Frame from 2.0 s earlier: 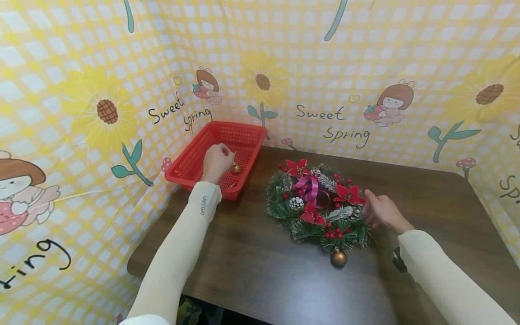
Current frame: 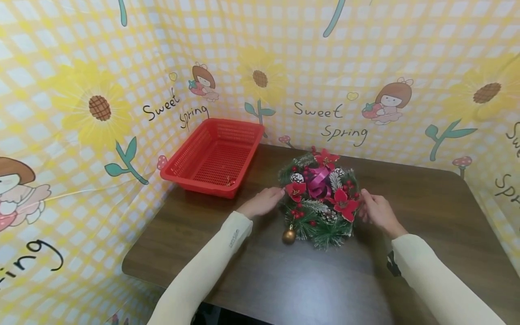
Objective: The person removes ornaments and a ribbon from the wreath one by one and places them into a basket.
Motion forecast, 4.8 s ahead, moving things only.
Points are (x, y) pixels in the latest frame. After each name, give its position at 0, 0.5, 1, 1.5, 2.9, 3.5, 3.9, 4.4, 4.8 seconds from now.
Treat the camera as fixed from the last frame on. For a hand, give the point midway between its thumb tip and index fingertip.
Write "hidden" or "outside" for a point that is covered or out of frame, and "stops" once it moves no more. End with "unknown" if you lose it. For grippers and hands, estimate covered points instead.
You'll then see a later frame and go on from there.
gold ball ornament: (289, 237) (289, 237) (289, 237) (276, 217) (279, 213) (271, 190) (249, 168) (235, 171) (231, 176)
left hand: (275, 192) (277, 200) (277, 191) (273, 193) (275, 199) (262, 177) (239, 155) (224, 156) (220, 157)
right hand: (350, 195) (348, 183) (346, 190) stops

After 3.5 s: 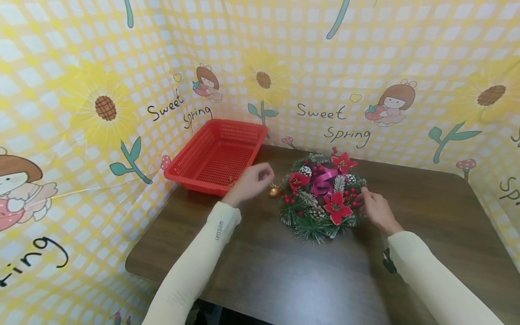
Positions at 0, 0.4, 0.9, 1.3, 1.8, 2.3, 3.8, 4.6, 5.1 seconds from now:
gold ball ornament: (274, 190) (251, 169) (237, 171) (234, 176) (238, 168) (242, 159) stops
pink satin ribbon: (323, 180) (323, 180) (323, 180) (323, 180) (323, 180) (323, 180) (325, 165) (295, 133) (245, 105)
left hand: (264, 177) (242, 155) (227, 156) (223, 157) (247, 159) (299, 179) (306, 158) (280, 109) (232, 86)

